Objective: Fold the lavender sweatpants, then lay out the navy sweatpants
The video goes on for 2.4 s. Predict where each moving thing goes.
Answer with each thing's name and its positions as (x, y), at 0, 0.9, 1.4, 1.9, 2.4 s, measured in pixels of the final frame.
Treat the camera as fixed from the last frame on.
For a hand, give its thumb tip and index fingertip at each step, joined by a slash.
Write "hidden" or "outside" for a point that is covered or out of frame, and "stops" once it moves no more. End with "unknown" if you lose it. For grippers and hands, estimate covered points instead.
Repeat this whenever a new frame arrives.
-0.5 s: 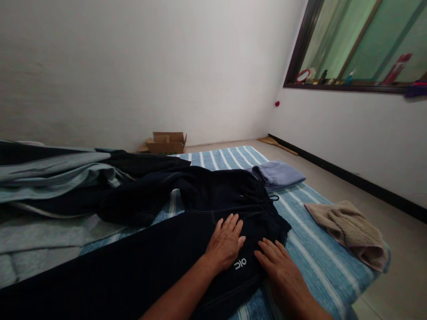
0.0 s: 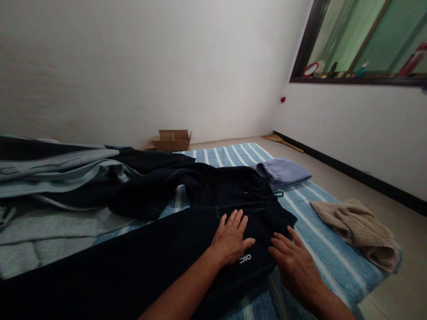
navy sweatpants: (189, 225) (189, 225) (189, 225) (186, 231) (170, 233)
left hand: (255, 240)/(248, 218) (254, 252)/(247, 224) (137, 210)/(133, 203) (115, 208)/(114, 212) outside
right hand: (279, 254)/(266, 254) (251, 244)/(255, 227) (236, 237)/(235, 229) (217, 181)/(217, 173) (229, 173)/(230, 173)

